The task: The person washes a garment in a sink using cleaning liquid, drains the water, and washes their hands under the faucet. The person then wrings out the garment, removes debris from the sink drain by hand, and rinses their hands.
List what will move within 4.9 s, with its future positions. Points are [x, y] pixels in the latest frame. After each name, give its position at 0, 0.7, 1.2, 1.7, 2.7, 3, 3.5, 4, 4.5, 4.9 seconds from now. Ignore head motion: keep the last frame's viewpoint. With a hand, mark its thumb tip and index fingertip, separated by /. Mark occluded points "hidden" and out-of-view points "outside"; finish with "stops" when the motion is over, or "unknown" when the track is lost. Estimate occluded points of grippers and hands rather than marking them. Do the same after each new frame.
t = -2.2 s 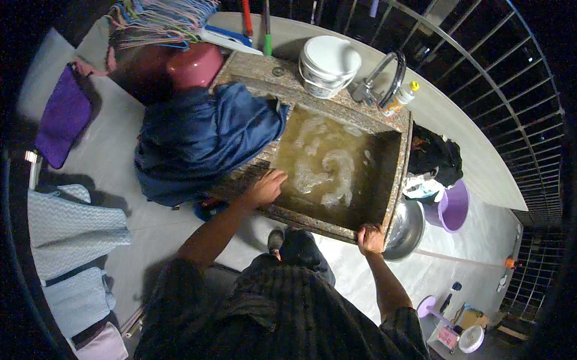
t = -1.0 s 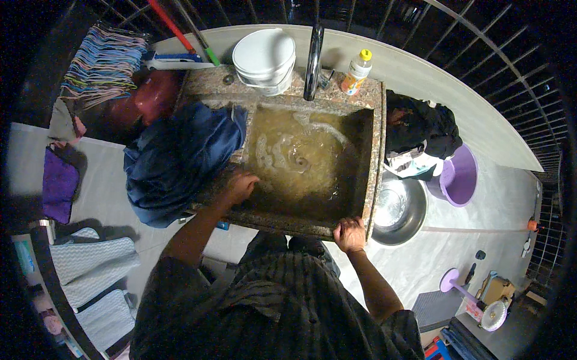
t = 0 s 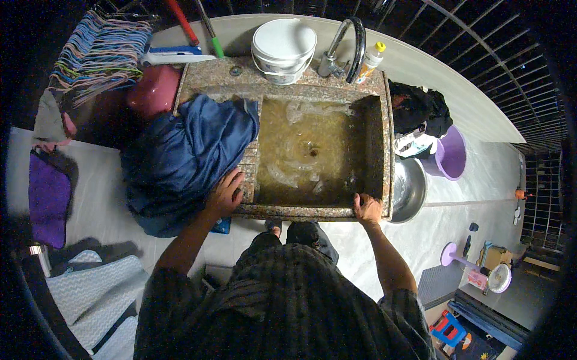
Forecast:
right hand: [357, 195]/[361, 199] [339, 174]/[340, 158] [321, 170]/[316, 156] [325, 174]/[325, 163] [276, 151]/[280, 154] [327, 190]/[328, 192] [289, 115]/[292, 111] [323, 194]/[320, 191] [303, 107]/[305, 104] [287, 187]/[287, 187]

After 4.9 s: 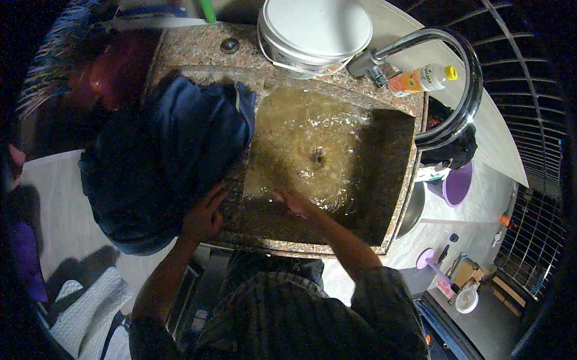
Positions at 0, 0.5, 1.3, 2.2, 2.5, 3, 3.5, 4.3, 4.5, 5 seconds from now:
right hand: [281, 189]/[279, 186] [313, 113]/[315, 106] [334, 143]/[335, 140] [310, 131]/[315, 117] [351, 173]/[362, 156] [375, 214]/[377, 212] [374, 210]/[378, 205] stops

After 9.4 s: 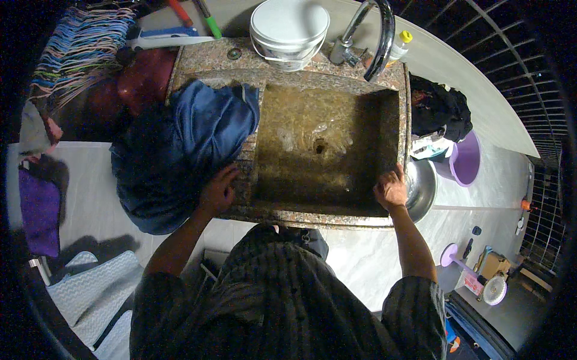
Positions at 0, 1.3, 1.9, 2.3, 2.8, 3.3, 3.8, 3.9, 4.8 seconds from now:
dark blue garment: [182, 153] [170, 159] [179, 151] stops
left hand: [230, 188]/[237, 172] [267, 116]/[261, 98] [307, 118]/[315, 116] [333, 98]/[343, 93] [329, 78]/[341, 75] [330, 92]/[343, 87] [322, 91]/[333, 86] [322, 92]/[335, 88] [239, 96]/[244, 95]
right hand: [378, 184]/[380, 179] [382, 185]/[383, 179] [373, 184]/[377, 185] [391, 86]/[375, 74] [380, 71]/[361, 66] [362, 62]/[363, 49] [350, 72]/[346, 70] [335, 96]/[330, 95] [253, 102]/[247, 101]

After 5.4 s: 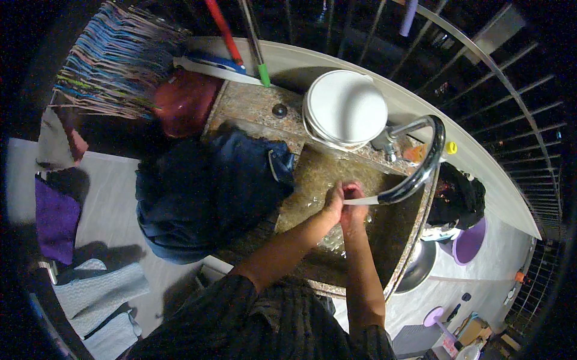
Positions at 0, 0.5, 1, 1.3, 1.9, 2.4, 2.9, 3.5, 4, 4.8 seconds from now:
chrome faucet handle: [391, 153] [391, 153] [391, 153] [391, 153] [391, 153] [391, 153] [391, 153] [391, 153] [402, 162] [403, 169]
left hand: [341, 181]/[354, 185] [304, 164]/[312, 161] [271, 146]/[278, 145] [321, 181]/[324, 182] [285, 139]/[295, 133] [326, 187]/[334, 189] [292, 157]/[298, 157] [342, 163]/[351, 168] [342, 188]/[347, 182] [347, 174]/[345, 177]
right hand: [355, 189]/[351, 187] [325, 168]/[317, 165] [289, 148]/[283, 142] [338, 187]/[333, 182] [303, 141]/[295, 143] [337, 190]/[331, 186] [305, 160]/[296, 153] [354, 172]/[349, 167] [405, 153]/[397, 157] [350, 178]/[342, 171]

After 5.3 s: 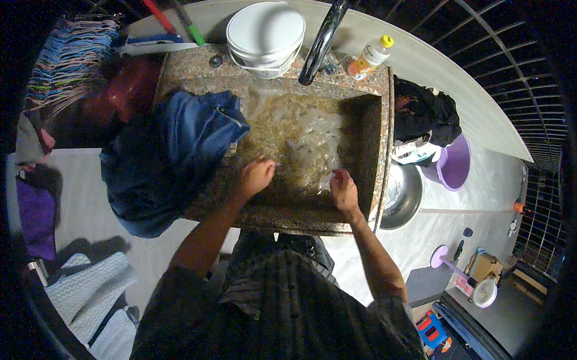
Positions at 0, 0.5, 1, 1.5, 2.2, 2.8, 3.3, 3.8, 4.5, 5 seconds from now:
left hand: [273, 169]/[271, 168] [241, 192]/[239, 188] stops
right hand: [329, 181]/[333, 172] [341, 204]/[344, 204] [342, 205]/[345, 206] [345, 206]/[347, 207] stops

